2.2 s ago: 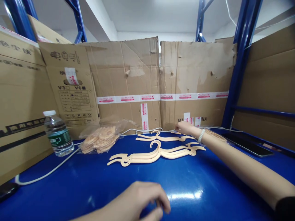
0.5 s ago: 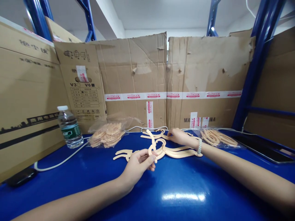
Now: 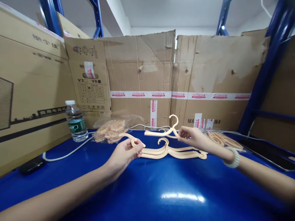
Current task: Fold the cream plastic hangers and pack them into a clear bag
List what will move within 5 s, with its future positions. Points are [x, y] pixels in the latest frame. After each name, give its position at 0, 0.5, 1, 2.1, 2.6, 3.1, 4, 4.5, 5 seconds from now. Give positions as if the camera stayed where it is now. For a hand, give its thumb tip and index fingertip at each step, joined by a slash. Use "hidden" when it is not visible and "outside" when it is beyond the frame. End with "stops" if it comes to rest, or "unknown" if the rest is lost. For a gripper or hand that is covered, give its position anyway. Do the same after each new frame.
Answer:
cream folding hanger: [172, 130] [175, 145] [177, 146] [173, 149] [171, 151] [167, 157] [169, 151] stops
cream hanger end piece: [132, 140] [132, 149] [133, 150] [128, 149] [124, 165] [126, 154] [133, 147] stops
left hand: [146, 145]/[142, 148] [144, 151]/[139, 155] [144, 155]/[140, 158] [143, 152]/[134, 154] [151, 189]/[159, 188] [153, 192]/[159, 173] [152, 189]/[160, 170] [152, 188]/[160, 171] [150, 187]/[159, 171]
right hand: [178, 139]/[179, 138] [187, 148]/[182, 148] [188, 151]/[184, 150] [183, 156]/[180, 153] [180, 157]/[178, 155] [180, 161]/[176, 160] [180, 157]/[179, 158] stops

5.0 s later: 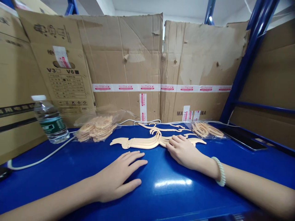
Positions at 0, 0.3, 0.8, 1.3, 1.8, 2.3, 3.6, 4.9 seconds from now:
cream hanger end piece: [178, 126] [178, 126] [178, 126] [178, 126] [178, 126] [178, 126] [180, 125] [132, 146]
left hand: [139, 181]/[149, 164] [143, 174]/[149, 165] [141, 170]/[149, 163] [142, 170]/[147, 165] [141, 171]/[147, 167] [141, 172]/[147, 167] [139, 170]/[148, 168] [138, 147]/[133, 141]
right hand: [169, 149]/[168, 149] [169, 150]/[170, 149] [169, 148]/[170, 151] [172, 148]/[169, 150] [171, 148]/[169, 150] [172, 147]/[169, 149] [181, 125]/[183, 124] [171, 131]/[170, 132]

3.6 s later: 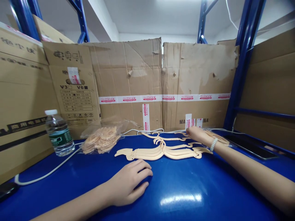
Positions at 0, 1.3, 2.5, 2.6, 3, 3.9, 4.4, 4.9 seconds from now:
cream folding hanger: [158, 136] [158, 137] [169, 141] [168, 140] [169, 141] [166, 142] [164, 145] [162, 141]
cream hanger end piece: [184, 133] [138, 157] [129, 154] [129, 152] [130, 153] [130, 152] [127, 152] [123, 151]
left hand: [145, 183]/[154, 180] [144, 157]/[138, 151] [142, 154]/[138, 156] [142, 154]/[139, 156] [142, 154]/[139, 156] [140, 155]/[138, 156] [138, 160]/[133, 157] [136, 156]/[130, 157]
right hand: [184, 134]/[186, 132] [175, 139]/[173, 140] [187, 144]/[189, 144] [186, 144]/[189, 144] [186, 144]/[189, 143] [183, 141]/[187, 142] [183, 143]/[186, 144] [184, 146]/[185, 146]

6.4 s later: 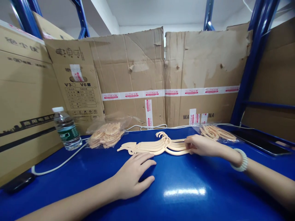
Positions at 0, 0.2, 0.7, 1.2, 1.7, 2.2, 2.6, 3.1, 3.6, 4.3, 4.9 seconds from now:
cream folding hanger: [166, 148] [165, 143] [164, 138] stops
cream folding hanger: [165, 150] [164, 145] [164, 141] stops
cream hanger end piece: [128, 150] [131, 143] [131, 142] [130, 142] [130, 142] [130, 142] [130, 142] [130, 142] [129, 144] stops
stack of cream hangers: [165, 145] [164, 140] [163, 136] stops
left hand: [153, 178]/[159, 165] [152, 174]/[158, 160] [149, 166]/[154, 153] stops
right hand: [192, 150]/[190, 152] [190, 147]/[188, 149] [186, 140]/[184, 142] [186, 138]/[182, 141] [186, 136]/[181, 137] [185, 135]/[181, 136] [185, 135]/[181, 136] [186, 134]/[182, 135] [185, 135]/[181, 136] [183, 139]/[179, 140] [186, 142]/[180, 139]

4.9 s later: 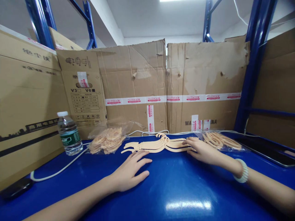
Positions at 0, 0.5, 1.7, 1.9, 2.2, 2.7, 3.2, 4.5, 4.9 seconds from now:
cream folding hanger: [165, 147] [165, 148] [166, 147] [167, 148] [166, 143] [170, 138] [162, 147] [163, 153] [165, 170]
cream hanger end piece: [130, 150] [131, 151] [132, 151] [132, 151] [129, 155] [133, 146] [140, 163] [137, 155] [141, 156]
left hand: [148, 172]/[153, 163] [147, 171]/[154, 165] [151, 176]/[159, 175] [153, 179]/[160, 172] [149, 167]/[151, 163] [143, 154]/[137, 145] [151, 161]/[153, 160] [146, 156]/[142, 148] [150, 160]/[145, 152]
right hand: [189, 150]/[183, 146] [195, 157]/[185, 149] [189, 151]/[188, 154] [194, 153]/[192, 155] [193, 152]/[192, 151] [196, 151]/[194, 150] [190, 160]/[185, 160] [186, 150]/[181, 146] [180, 157]/[180, 143]

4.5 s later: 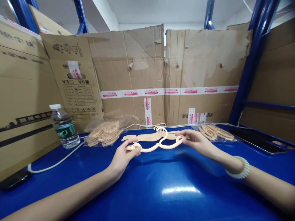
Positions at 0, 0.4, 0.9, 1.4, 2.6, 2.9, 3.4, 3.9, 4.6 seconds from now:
cream folding hanger: [159, 144] [161, 159] [155, 157] [158, 153] [159, 153] [158, 153] [159, 154] [158, 158] [158, 158]
cream hanger end piece: [134, 147] [138, 147] [141, 149] [149, 140] [150, 141] [149, 141] [152, 141] [153, 148] [153, 148]
left hand: [143, 147]/[139, 140] [146, 151]/[142, 143] [149, 153]/[144, 141] [148, 164]/[151, 147] [146, 170]/[155, 152] [146, 165]/[154, 152] [150, 176]/[156, 148] [150, 176]/[157, 151] [148, 169]/[155, 158]
right hand: [181, 141]/[177, 137] [176, 147]/[176, 135] [172, 170]/[161, 158] [174, 173]/[161, 157] [175, 178]/[160, 155] [174, 175]/[160, 155] [173, 173]/[160, 158] [171, 168]/[158, 155] [172, 167]/[160, 157]

